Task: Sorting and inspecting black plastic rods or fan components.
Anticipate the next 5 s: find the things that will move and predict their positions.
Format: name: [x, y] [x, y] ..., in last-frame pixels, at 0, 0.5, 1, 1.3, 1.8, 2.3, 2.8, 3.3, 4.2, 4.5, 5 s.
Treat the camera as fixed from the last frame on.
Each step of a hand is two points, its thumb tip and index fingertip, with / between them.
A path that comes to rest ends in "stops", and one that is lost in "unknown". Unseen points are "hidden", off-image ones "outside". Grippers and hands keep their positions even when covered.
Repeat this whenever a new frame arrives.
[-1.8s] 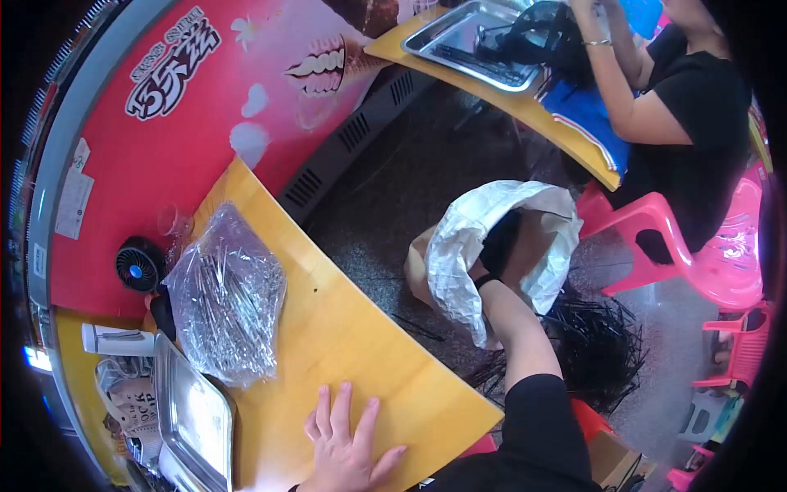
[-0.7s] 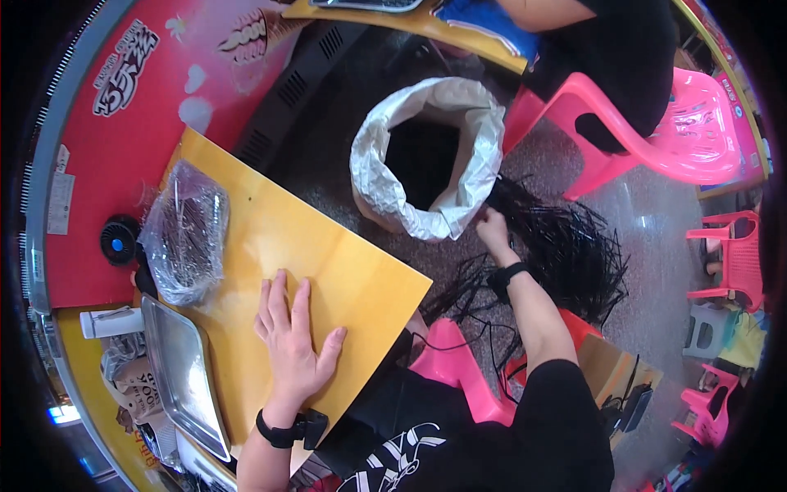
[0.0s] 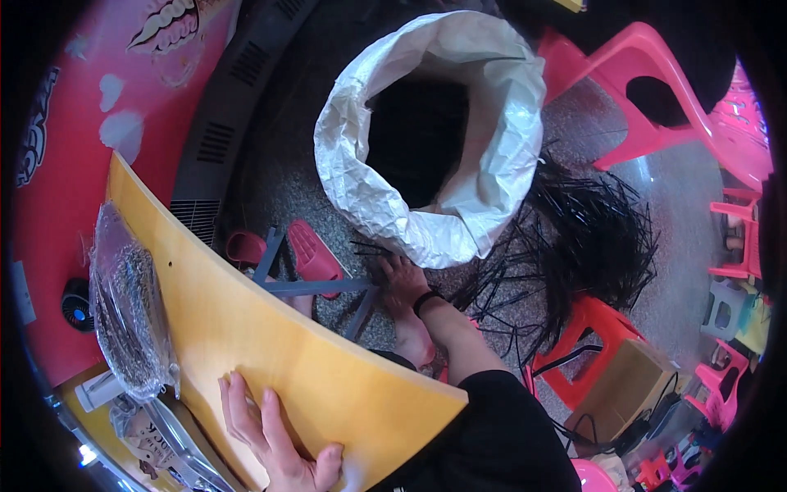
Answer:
left hand: [333, 441]/[266, 387] [334, 443]/[269, 385] [333, 444]/[266, 387] [332, 443]/[264, 387] [336, 442]/[266, 384] [335, 443]/[265, 385] [335, 438]/[268, 381] [330, 416]/[276, 362] [334, 406]/[286, 354] stops
right hand: [389, 279]/[383, 255] [407, 285]/[401, 267] [445, 272]/[441, 261] [460, 297]/[449, 289] [456, 315]/[446, 310] [483, 321]/[479, 319] [538, 258]/[539, 242] [497, 283]/[495, 280] [471, 280]/[454, 273] [482, 273]/[465, 264] [482, 287]/[466, 278]

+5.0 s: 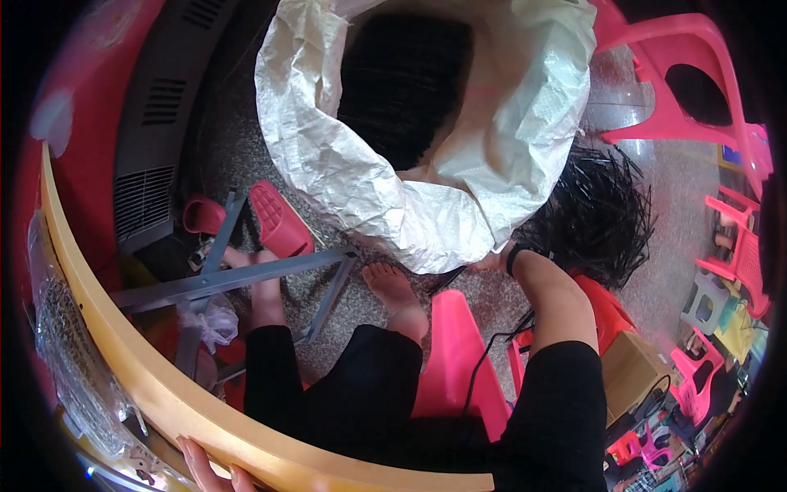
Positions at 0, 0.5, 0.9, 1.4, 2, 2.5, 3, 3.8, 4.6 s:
small bunch of black rods: [450, 277] [445, 266] [442, 258] [486, 251] [683, 370] [244, 491] outside [192, 453] [187, 456]
left hand: [318, 460]/[251, 410] [319, 471]/[248, 418] outside/[234, 461] [325, 470]/[247, 448] outside outside outside outside outside/[238, 489]
right hand: [470, 260]/[452, 249] [474, 264]/[451, 251] [472, 269]/[453, 251] [520, 284]/[514, 265] [673, 370]/[683, 363] outside outside [179, 452]/[175, 451] [164, 455]/[150, 448]

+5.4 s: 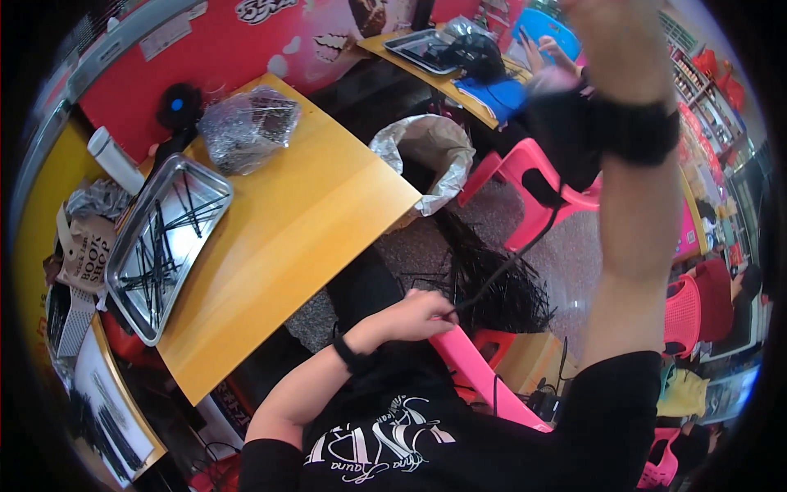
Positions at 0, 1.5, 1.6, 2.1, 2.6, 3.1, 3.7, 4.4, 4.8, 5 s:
left hand: [444, 325]/[448, 313] [352, 248]/[348, 225] [348, 251]/[343, 229] [345, 247]/[362, 229] [342, 251]/[356, 233] unknown
right hand: outside [443, 267]/[444, 262] [453, 252]/[455, 247] [423, 230]/[423, 229] [385, 241]/[387, 236] [431, 256]/[432, 252] [424, 244]/[428, 240] [447, 277]/[456, 267] [438, 259]/[439, 252] [443, 224]/[447, 217]

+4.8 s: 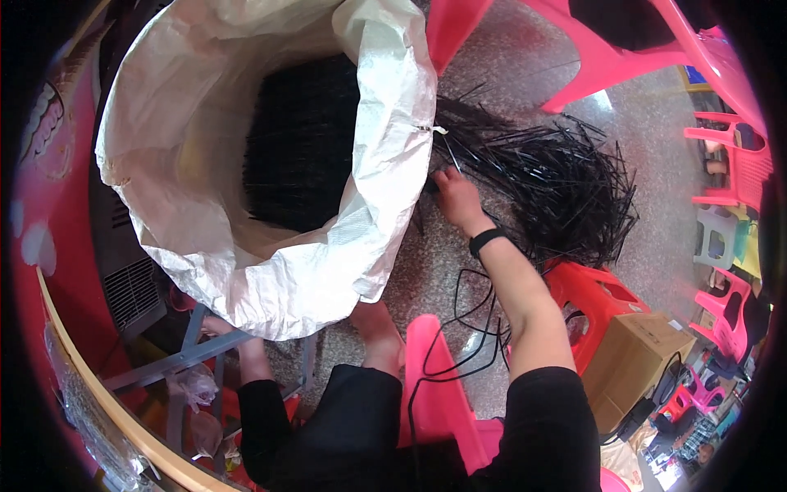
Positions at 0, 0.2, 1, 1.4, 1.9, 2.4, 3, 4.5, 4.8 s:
large bunch of black rods: hidden hidden hidden hidden hidden hidden [462, 191] [597, 352] hidden
right hand: [444, 189]/[439, 176] [420, 128]/[419, 112] [396, 238]/[386, 202] [421, 196]/[402, 149] [421, 186]/[405, 156] [436, 193]/[425, 166] [428, 212]/[416, 184] [599, 409]/[565, 438] unknown

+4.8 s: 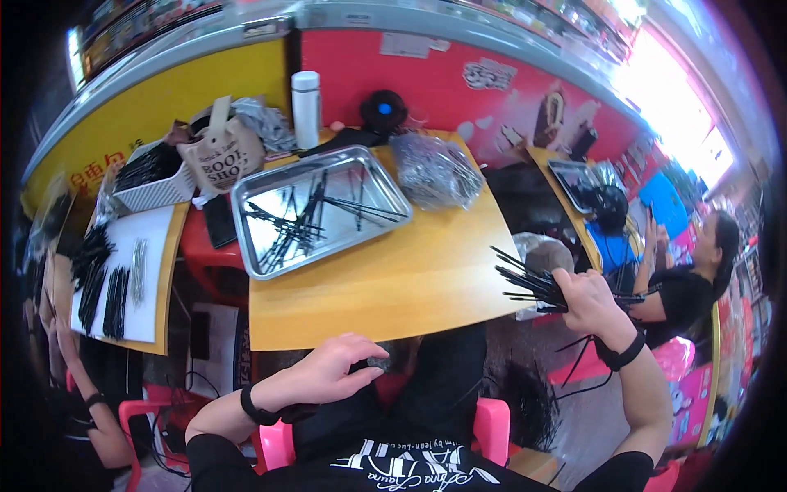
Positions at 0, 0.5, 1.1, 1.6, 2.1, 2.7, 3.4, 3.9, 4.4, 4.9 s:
large bunch of black rods: [556, 288] [321, 190] [297, 218] [302, 208] [302, 208] [299, 208] [323, 208] stops
a few loose black rods: hidden [374, 241] [374, 241] [357, 269] [349, 267] [360, 294] hidden hidden hidden hidden
left hand: [379, 374]/[387, 358] [288, 316]/[290, 305] [312, 317]/[309, 298] [345, 304]/[350, 286] [314, 300]/[321, 289] [327, 316]/[334, 296] [264, 271]/[250, 235] [277, 228]/[246, 204] [279, 218]/[252, 205] [277, 246]/[268, 229]
right hand: [568, 302]/[564, 284] [355, 183]/[331, 172] [304, 210]/[279, 200] [352, 241]/[353, 222] [385, 218]/[373, 213] [314, 174]/[316, 160] [369, 208]/[364, 197] [377, 258]/[372, 239] [356, 243]/[352, 237] [388, 255]/[386, 244]

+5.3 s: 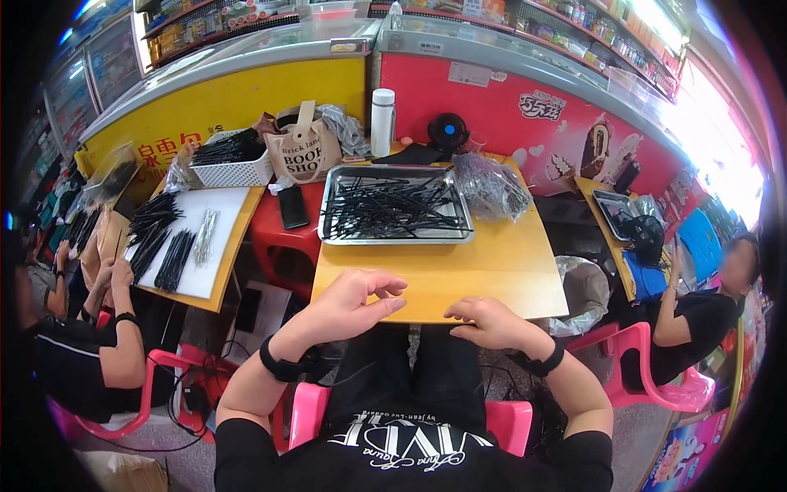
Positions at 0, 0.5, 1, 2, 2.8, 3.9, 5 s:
black flexible sheet: [412, 155] [412, 155] [412, 155] [412, 155] [407, 150] [399, 200] [366, 206]
left hand: [400, 304]/[402, 288] [394, 365]/[406, 346] [260, 342]/[274, 323] [321, 219]/[330, 215] [351, 250]/[358, 247] [406, 207]/[424, 202] [362, 224]/[375, 212]
right hand: [455, 332]/[449, 316] [452, 364]/[445, 346] [454, 378]/[443, 362] [461, 154]/[458, 149] [439, 142]/[437, 141] [462, 215]/[450, 203] [425, 206]/[428, 183]

